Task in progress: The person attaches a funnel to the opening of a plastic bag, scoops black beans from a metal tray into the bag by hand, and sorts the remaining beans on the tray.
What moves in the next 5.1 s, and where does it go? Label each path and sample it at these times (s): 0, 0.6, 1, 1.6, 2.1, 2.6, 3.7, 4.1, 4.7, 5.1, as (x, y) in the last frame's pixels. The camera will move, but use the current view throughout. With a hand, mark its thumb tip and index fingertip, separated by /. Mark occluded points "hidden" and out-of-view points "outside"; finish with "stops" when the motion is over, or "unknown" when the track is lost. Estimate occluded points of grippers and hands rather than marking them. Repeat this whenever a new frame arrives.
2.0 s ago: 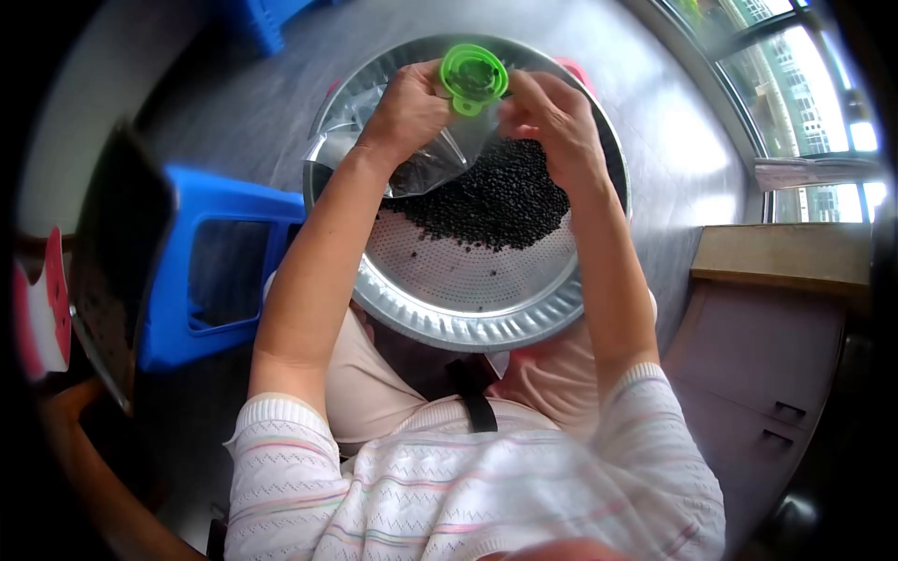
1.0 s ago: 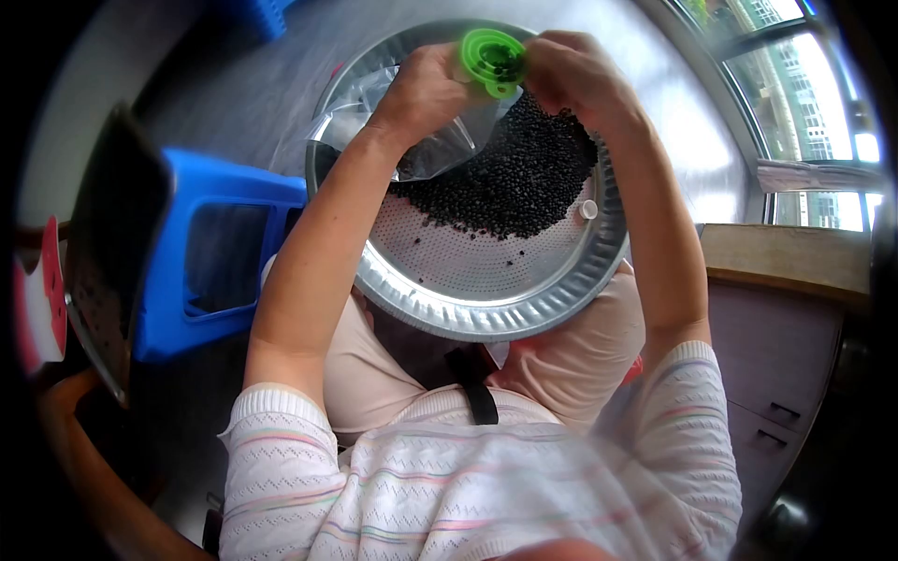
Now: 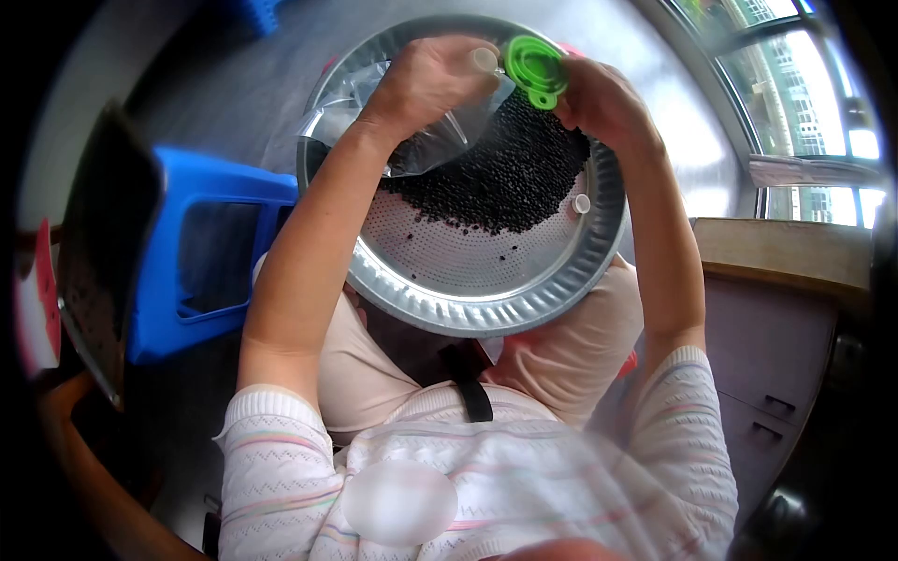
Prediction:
green silicone funnel: (535, 69) (541, 131) (548, 61) (549, 129) (564, 130) (569, 125) (509, 52) (512, 57) (529, 55) (564, 112)
clear plastic spout pouch with orange handle: (421, 133) (423, 136) (420, 130) (420, 136) (421, 134) (414, 110) (398, 123) (420, 129) (416, 133) (376, 111)
left hand: (497, 82)/(496, 55) (495, 84)/(496, 56) (499, 85)/(495, 55) (493, 85)/(495, 55) (492, 80)/(493, 46) (540, 144)/(544, 122) (509, 80)/(503, 41) (515, 43)/(505, 36) (516, 62)/(517, 54) (551, 124)/(560, 88)
right hand: (563, 58)/(558, 79) (547, 125)/(558, 125) (581, 61)/(560, 66) (563, 139)/(565, 133) (587, 141)/(581, 138) (589, 137)/(579, 126) (544, 47)/(526, 53) (528, 42)/(519, 50) (542, 38)/(523, 52) (580, 92)/(545, 94)

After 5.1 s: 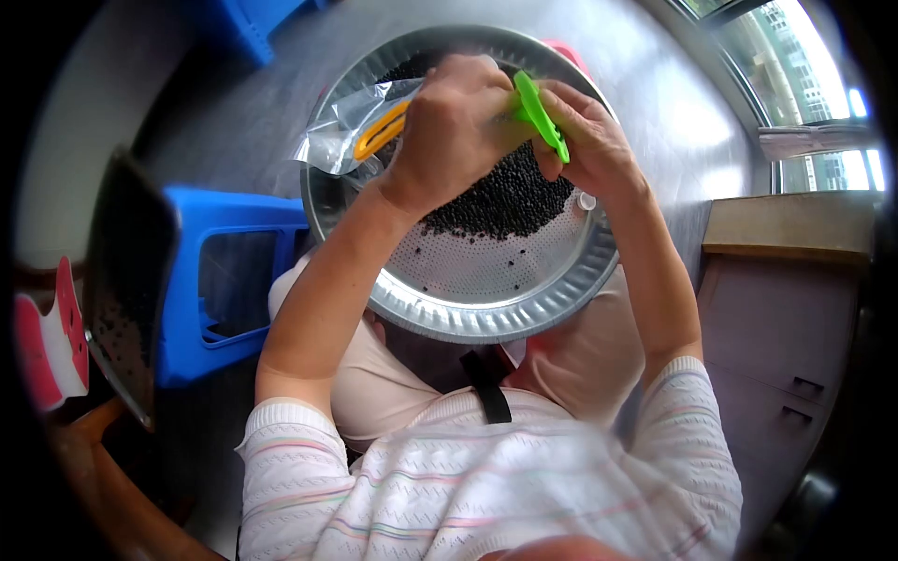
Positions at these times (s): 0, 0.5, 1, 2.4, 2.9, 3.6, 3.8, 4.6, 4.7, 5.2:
green silicone funnel: (539, 115) (576, 154) (555, 172) (541, 43) (490, 56) (467, 50) (474, 52) (463, 48) stops
clear plastic spout pouch with orange handle: (368, 129) (368, 129) (368, 129) (412, 140) (421, 148) (418, 151) (422, 149) stops
black beans: (508, 199) (508, 199) (508, 199) (508, 199) (508, 199) (519, 164) (540, 139) (473, 20) (460, 33) (486, 186)
left hand: (527, 129)/(530, 92) (546, 165)/(545, 160) (535, 194)/(534, 188) (485, 89)/(472, 35) (483, 86)/(481, 63) (467, 82)/(470, 57) stops
right hand: (551, 92)/(520, 100) (590, 126)/(571, 126) (549, 193)/(539, 150) (564, 34)/(545, 46) (521, 27)/(495, 50) (502, 148)/(510, 154) (544, 113)/(538, 135) outside outside (527, 28)/(511, 37)

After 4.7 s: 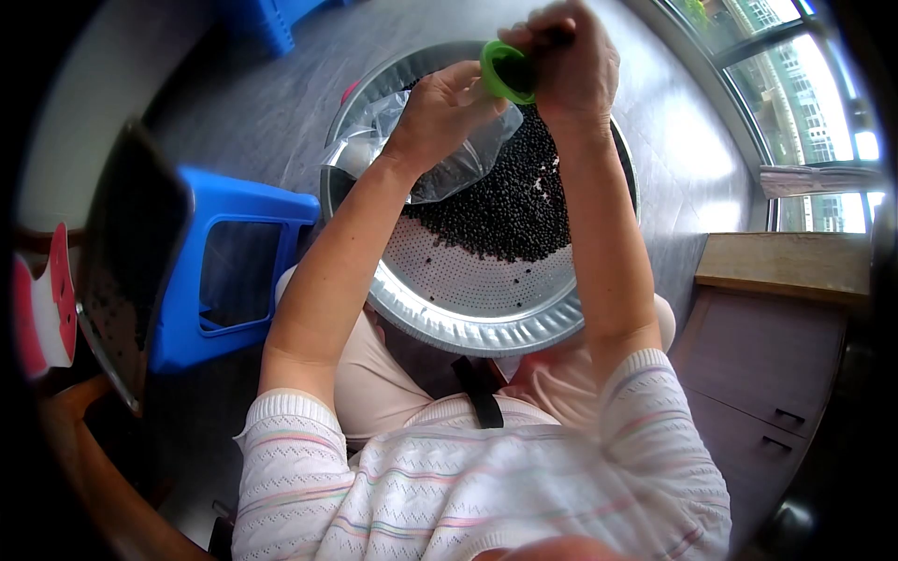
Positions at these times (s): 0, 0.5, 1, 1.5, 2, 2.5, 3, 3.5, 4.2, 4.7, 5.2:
black beans: (522, 65) (512, 209) (512, 209) (512, 209) (512, 209) (510, 197) (605, 130) (556, 41) (509, 217) stops
right hand: (576, 2)/(552, 16) (569, 62)/(552, 67) (546, 67)/(538, 77) (554, 71)/(540, 78) (569, 78)/(548, 87) (488, 192)/(501, 188) (620, 88)/(605, 106) outside/(567, 13) (628, 73)/(600, 66) (559, 73)/(545, 91) (553, 69)/(542, 88)

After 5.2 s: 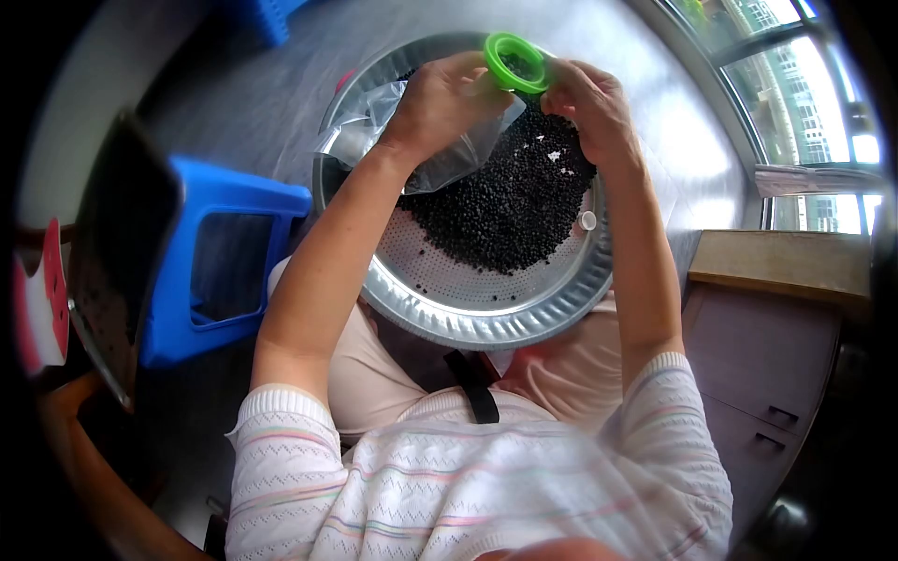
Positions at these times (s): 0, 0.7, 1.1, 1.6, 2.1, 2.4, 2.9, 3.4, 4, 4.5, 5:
black beans: (505, 208) (505, 208) (505, 208) (502, 197) (596, 104) (558, 47) (502, 219) (502, 219) (502, 219) (502, 219) (490, 206)
right hand: (551, 59)/(540, 78) (557, 62)/(542, 86) (577, 62)/(554, 91) (478, 184)/(491, 188) (617, 59)/(599, 78) outside/(579, 11) (626, 49)/(600, 55) (570, 61)/(550, 77) (563, 60)/(547, 77) (562, 64)/(544, 82) (478, 209)/(491, 189)

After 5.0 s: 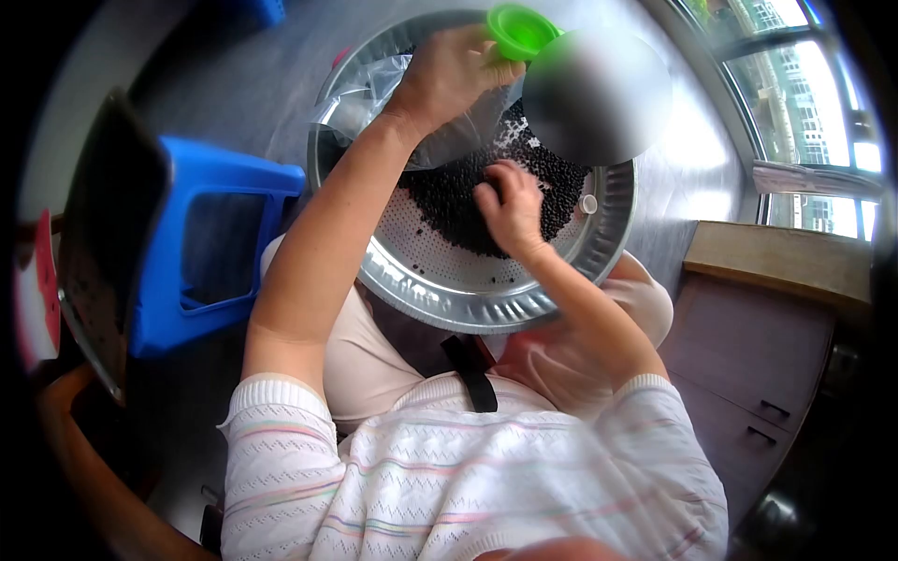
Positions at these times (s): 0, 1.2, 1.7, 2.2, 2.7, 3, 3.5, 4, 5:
green silicone funnel: (521, 32) (527, 35) (533, 37) (535, 39) (524, 38) (522, 35) (510, 54) (516, 48) (529, 38)
clear plastic spout pouch with orange handle: (442, 128) (447, 124) (447, 125) (448, 123) (446, 126) (447, 125) (451, 126) (464, 125) (457, 118)
black beans: (494, 185) (598, 13) (553, 26) (505, 195) (505, 195) (505, 195) (484, 207) (573, 134) (498, 205)
right hand: (478, 189)/(492, 169) outside outside (587, 57)/(559, 65) (583, 40)/(554, 52) (531, 104)/(534, 98) (445, 227)/(453, 207) (575, 94)/(560, 119) outside

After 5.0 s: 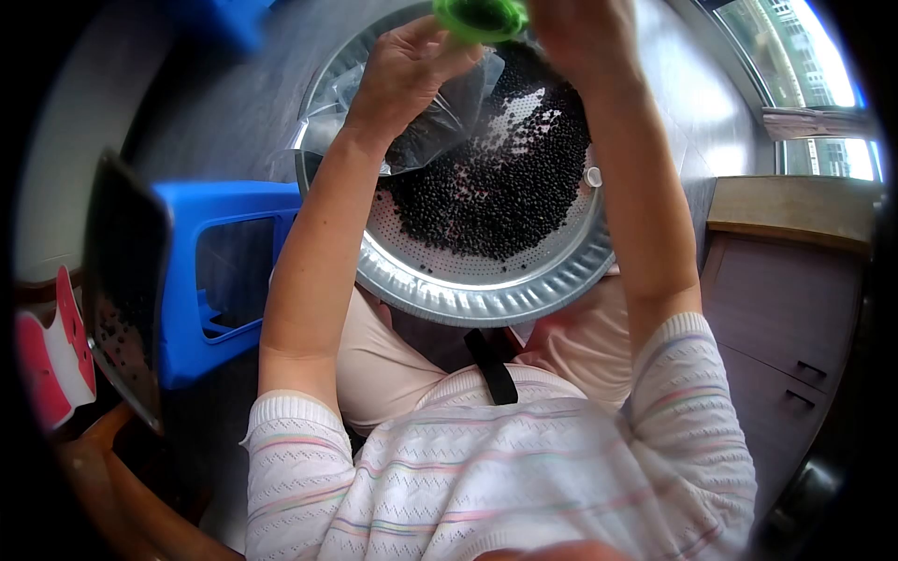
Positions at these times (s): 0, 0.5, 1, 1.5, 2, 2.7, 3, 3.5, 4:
green silicone funnel: (480, 17) (481, 19) (520, 21) (517, 10) outside (500, 1) (501, 8) (497, 22) (490, 24)
clear plastic spout pouch with orange handle: (424, 115) (420, 114) (415, 112) (412, 105) (393, 105) (393, 108) (401, 124) (420, 121) (444, 103)
left hand: (482, 53)/(484, 26) (435, 81)/(436, 31) (403, 41)/(413, 33) (393, 41)/(401, 30) (382, 37)/(387, 25) (387, 37)/(398, 26) (438, 42)/(433, 14) (477, 43)/(466, 16) (474, 49)/(461, 18)
right hand: outside outside/(513, 16) outside/(535, 5) outside/(536, 7) outside/(518, 6) outside/(515, 7) outside/(517, 12) (558, 117)/(558, 121) (474, 78)/(475, 72)

